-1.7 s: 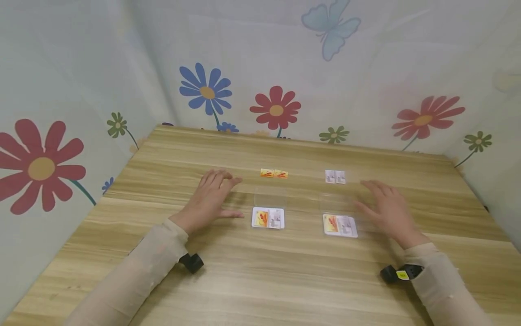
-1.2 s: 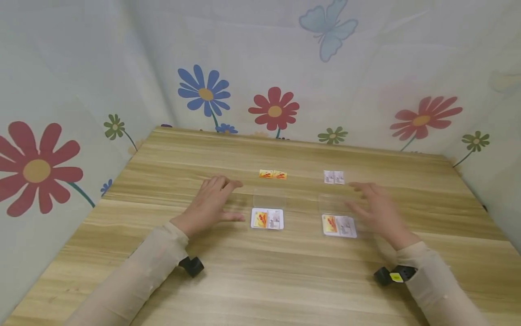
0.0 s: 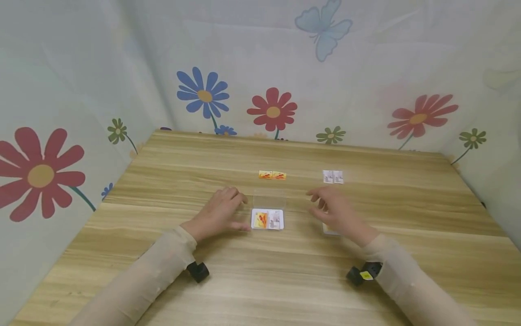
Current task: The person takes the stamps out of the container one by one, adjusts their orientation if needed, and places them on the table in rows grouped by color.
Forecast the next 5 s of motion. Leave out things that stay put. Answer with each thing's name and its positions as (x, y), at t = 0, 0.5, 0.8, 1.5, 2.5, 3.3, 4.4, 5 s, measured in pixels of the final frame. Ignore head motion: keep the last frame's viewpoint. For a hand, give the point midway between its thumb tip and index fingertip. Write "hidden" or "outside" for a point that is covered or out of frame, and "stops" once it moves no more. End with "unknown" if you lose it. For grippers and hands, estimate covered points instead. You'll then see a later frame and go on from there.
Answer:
yellow and red stamp: (261, 219) (261, 219) (261, 219) (261, 219) (260, 218) (261, 218) (261, 215) (265, 197)
right hand: (302, 201) (287, 205) (279, 207) (265, 211) (256, 213) (255, 211) (257, 207) (265, 191)

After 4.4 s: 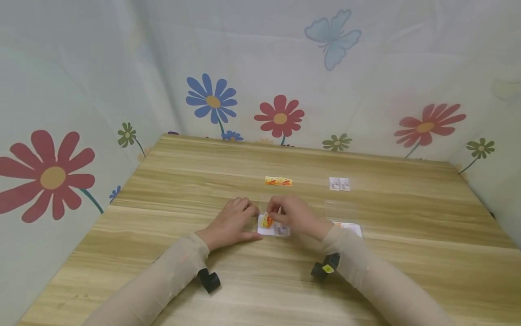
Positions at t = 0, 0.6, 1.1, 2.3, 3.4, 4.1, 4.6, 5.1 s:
yellow and red stamp: (268, 222) (272, 204) (277, 188) (294, 173) (300, 180) stops
right hand: (264, 214) (272, 198) (278, 185) (295, 172) (301, 179) (299, 182) (302, 179) (302, 174)

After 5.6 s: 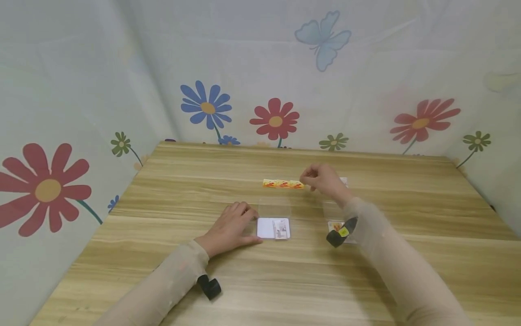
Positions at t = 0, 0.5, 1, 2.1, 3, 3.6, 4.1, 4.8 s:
right hand: (295, 179) (291, 185) (288, 194) (281, 214) (276, 222) (276, 222) (277, 221) (280, 212)

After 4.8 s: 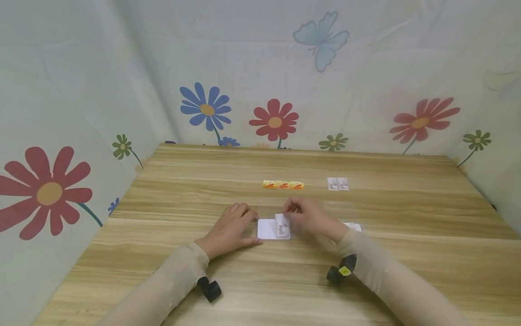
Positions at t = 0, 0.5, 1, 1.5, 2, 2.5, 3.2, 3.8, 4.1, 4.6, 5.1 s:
pale purple stamp: (282, 225) (291, 212) (304, 197) (314, 190) (327, 185) (337, 182) (350, 184) (355, 182) stops
right hand: (280, 213) (288, 201) (301, 188) (310, 180) (323, 175) (332, 173) (343, 174) (350, 173) stops

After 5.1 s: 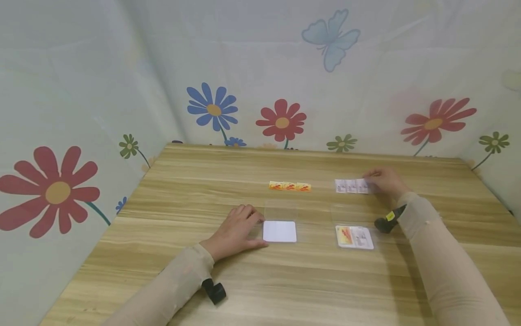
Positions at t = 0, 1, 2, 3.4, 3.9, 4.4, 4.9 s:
left hand: (260, 231) (261, 231) (261, 230) (297, 222) (310, 224) (319, 229) (329, 231)
right hand: (357, 178) (360, 178) (361, 175) (357, 190) (352, 201) (346, 213) (340, 221)

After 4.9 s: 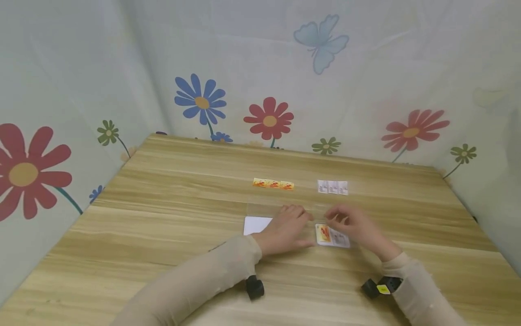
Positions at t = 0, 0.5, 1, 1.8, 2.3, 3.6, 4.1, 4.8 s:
yellow and red stamp: (324, 233) (324, 233) (323, 233) (324, 235) (326, 236) (328, 225) (331, 222) (335, 211)
right hand: (320, 220) (316, 226) (315, 227) (315, 226) (316, 225) (329, 218) (330, 217) (334, 204)

